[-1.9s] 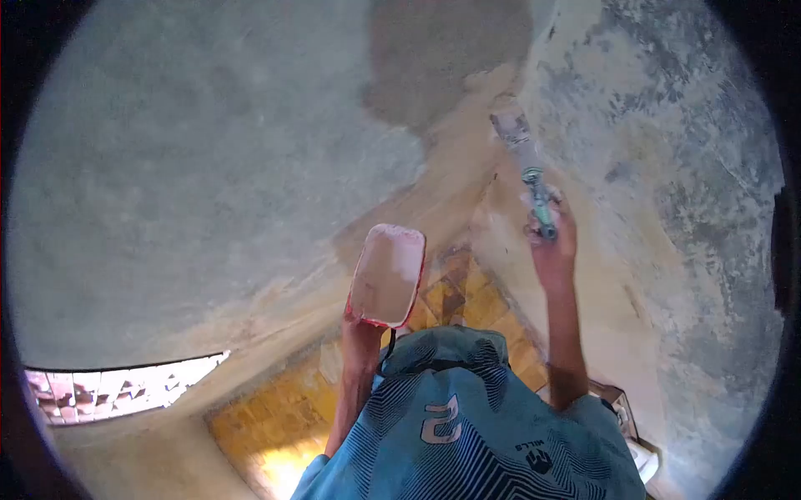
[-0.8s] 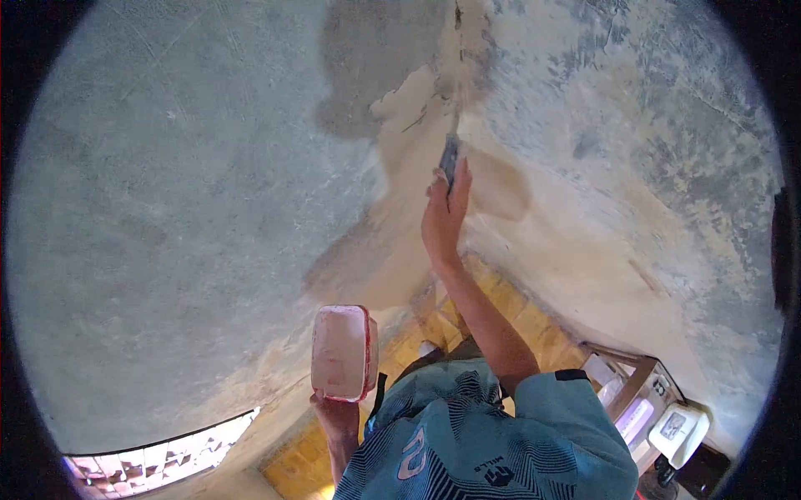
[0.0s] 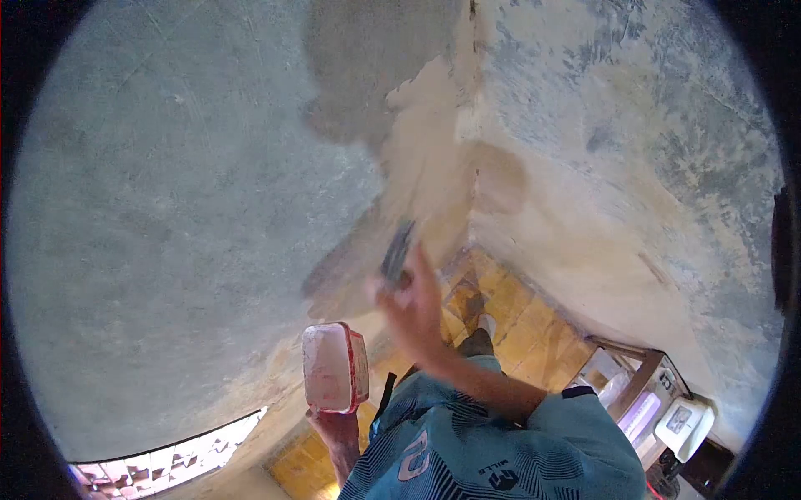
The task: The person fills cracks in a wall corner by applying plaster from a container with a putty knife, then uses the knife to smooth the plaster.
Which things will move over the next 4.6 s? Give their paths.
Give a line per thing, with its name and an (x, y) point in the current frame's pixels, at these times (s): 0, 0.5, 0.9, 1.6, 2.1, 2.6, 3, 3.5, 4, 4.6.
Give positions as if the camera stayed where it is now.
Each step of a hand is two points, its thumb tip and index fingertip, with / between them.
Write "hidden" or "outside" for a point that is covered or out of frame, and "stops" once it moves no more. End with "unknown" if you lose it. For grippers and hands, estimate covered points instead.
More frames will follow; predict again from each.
green-handled putty knife: (405, 227) (409, 175) (361, 276) (346, 281) (442, 142) (417, 203) (390, 186) (446, 138) (355, 264) (435, 162)
right hand: (372, 286)/(402, 241) (377, 219)/(402, 190) (342, 339)/(365, 283) (332, 344)/(353, 290) (420, 180)/(439, 156) (388, 265)/(419, 214) (362, 249)/(399, 190) (420, 192)/(443, 153) (346, 334)/(358, 269) (418, 211)/(441, 174)

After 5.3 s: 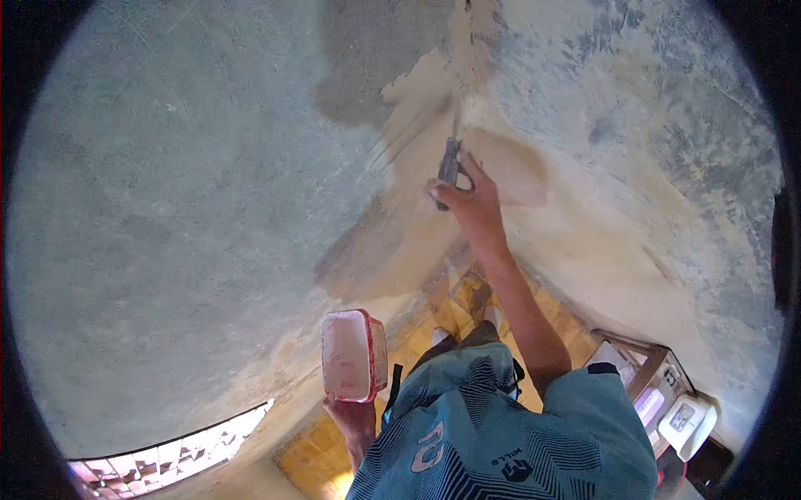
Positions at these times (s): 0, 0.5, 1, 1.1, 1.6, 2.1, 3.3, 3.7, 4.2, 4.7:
red plastic plaster container: (353, 355) (352, 351) (355, 351) (355, 351) (356, 347) (356, 345) (421, 252) (421, 290) (439, 302) (410, 286)
green-handled putty knife: (453, 144) (397, 257) (402, 208) (378, 253) (453, 215) (456, 203) (520, 242) (470, 271) (419, 299) (418, 272)
left hand: (327, 389)/(337, 365) (328, 384)/(337, 360) (333, 386)/(339, 361) (332, 382)/(340, 358) (331, 375)/(341, 355) (330, 374)/(339, 352) (409, 295)/(390, 262) (436, 290)/(405, 266) (424, 300)/(403, 285) (421, 315)/(385, 286)
right hand: (432, 191)/(445, 160) (392, 318)/(406, 261) (390, 271)/(412, 219) (376, 311)/(393, 250) (482, 265)/(454, 223) (472, 237)/(462, 207) (564, 261)/(523, 232) (434, 309)/(409, 280) (404, 323)/(383, 294) (390, 258)/(403, 247)

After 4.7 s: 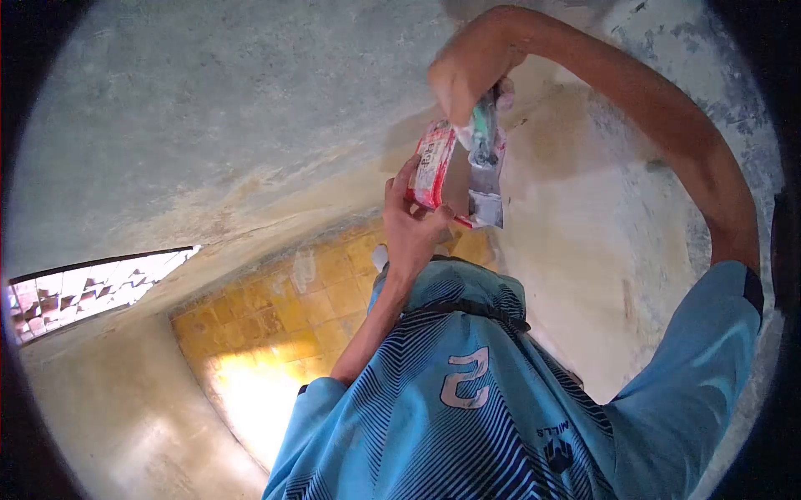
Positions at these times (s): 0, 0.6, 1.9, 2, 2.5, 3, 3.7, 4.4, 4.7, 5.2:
red plastic plaster container: (451, 172) (462, 168) (294, 234) (291, 235) (292, 232) (287, 237) (284, 247) (283, 252) (285, 253) (297, 256)
green-handled putty knife: (484, 159) (509, 164) (503, 89) (498, 88) (511, 87) (450, 108) (441, 110) (425, 113) (485, 118) (505, 90)
left hand: (448, 206)/(419, 159) (449, 214)/(423, 164) (262, 257)/(276, 236) (261, 256)/(273, 235) (263, 253)/(274, 234) (252, 253)/(268, 236) (250, 266)/(263, 248) (252, 274)/(264, 254) (252, 276)/(267, 253) (261, 285)/(291, 251)
right hand: (468, 127)/(482, 127) (550, 132)/(522, 127) (472, 110)/(500, 105) (465, 107)/(495, 104) (478, 102)/(505, 102) (417, 129)/(450, 120) (408, 133)/(440, 122) (393, 143)/(424, 127) (452, 144)/(485, 131) (473, 111)/(496, 102)

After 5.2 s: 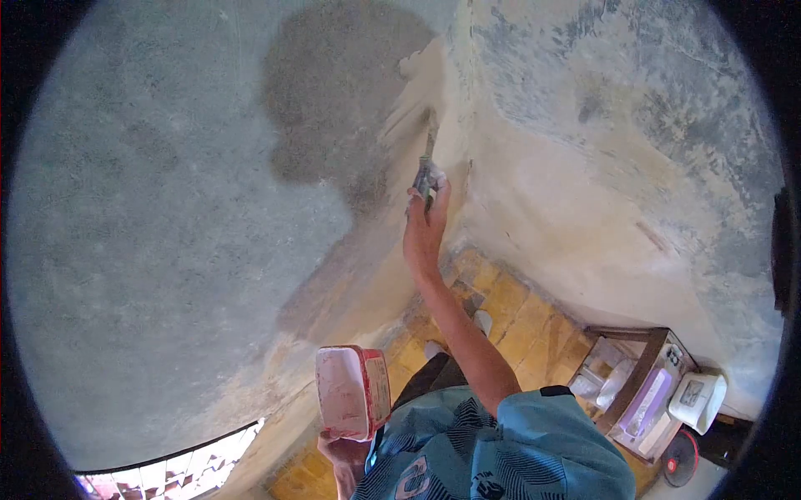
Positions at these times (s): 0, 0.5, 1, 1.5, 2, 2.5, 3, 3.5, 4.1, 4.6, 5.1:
red plastic plaster container: (349, 392) (353, 364) (410, 291) (464, 245) (477, 232) (467, 231) (438, 235) (425, 235) (405, 258) (378, 291) (363, 310)
green-handled putty knife: (427, 160) (419, 271) (470, 307) (499, 251) (506, 234) (504, 225) (510, 213) (519, 94) (501, 20) (402, 40) (373, 87)
left hand: (329, 429)/(342, 391) (332, 405)/(338, 377) (398, 358)/(378, 307) (461, 312)/(429, 264) (486, 286)/(440, 249) (470, 279)/(432, 247) (426, 284)/(422, 257) (402, 281)/(411, 252) (381, 305)/(390, 273) (353, 336)/(365, 302) (337, 351)/(351, 321)
right hand: (415, 196)/(428, 175) (422, 309)/(427, 279) (525, 327)/(509, 293) (527, 252)/(519, 228) (531, 232)/(518, 211) (538, 214)/(521, 209) (551, 213)/(538, 203) (567, 111)/(555, 101) (521, 41)/(537, 24) (352, 79)/(390, 47) (339, 169)/(350, 112)

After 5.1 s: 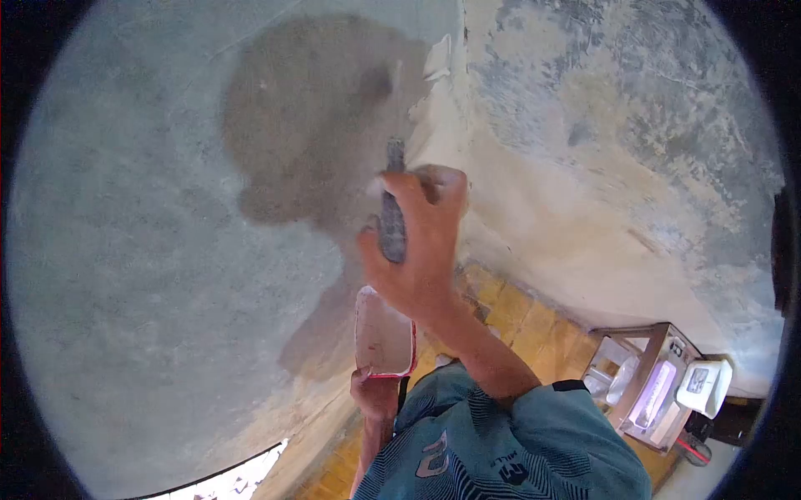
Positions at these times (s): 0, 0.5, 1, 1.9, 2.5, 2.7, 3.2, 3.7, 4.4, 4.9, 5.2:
red plastic plaster container: (384, 332) (401, 323) (425, 310) (395, 329) (398, 323) (405, 319) (402, 320) (394, 327) (409, 319) stops
green-handled putty knife: (396, 156) (528, 124) (485, 88) (447, 131) (506, 125) (517, 111) (468, 76) (423, 92) (465, 72) (419, 56) (399, 73)
left hand: (364, 370)/(373, 343) (379, 367)/(387, 338) (408, 355)/(410, 329) (375, 371)/(380, 343) (378, 366)/(384, 336) (385, 362)/(392, 331) (384, 361)/(389, 334) (375, 369)/(377, 343) (392, 361)/(393, 332) (390, 363)/(393, 339) (390, 366)/(390, 339)
right hand: (371, 225)/(379, 181) (550, 156)/(544, 133) (496, 134)/(500, 95) (451, 189)/(454, 136) (547, 155)/(532, 134) (546, 144)/(539, 127) (451, 114)/(466, 84) (383, 128)/(409, 92) (423, 126)/(446, 88) (371, 117)/(394, 78) (357, 158)/(377, 117)

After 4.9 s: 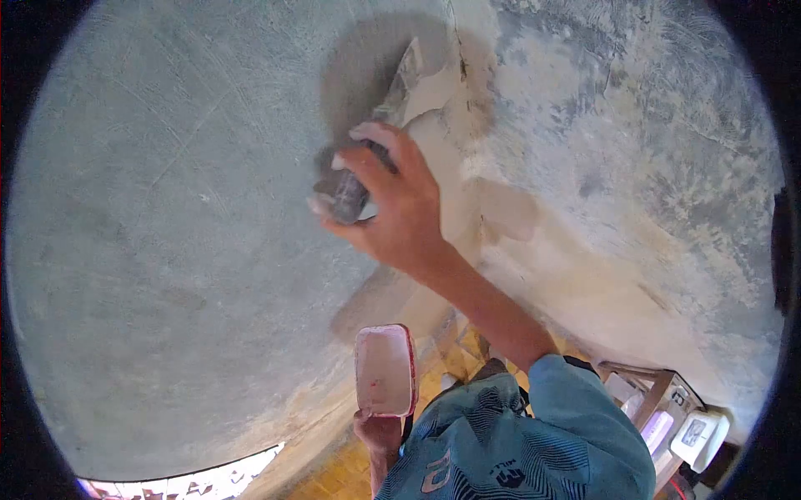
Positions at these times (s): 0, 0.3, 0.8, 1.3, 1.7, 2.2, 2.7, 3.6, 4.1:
green-handled putty knife: (378, 127) (352, 154) (462, 144) (358, 235) (451, 151) (370, 183) (440, 132) (461, 136) (353, 253)
right hand: (326, 204)/(344, 163) (310, 253)/(320, 219) (446, 195)/(448, 166) (351, 302)/(326, 284) (434, 208)/(423, 173) (363, 247)/(340, 225) (421, 183)/(408, 146) (437, 184)/(435, 160) (349, 327)/(329, 314)

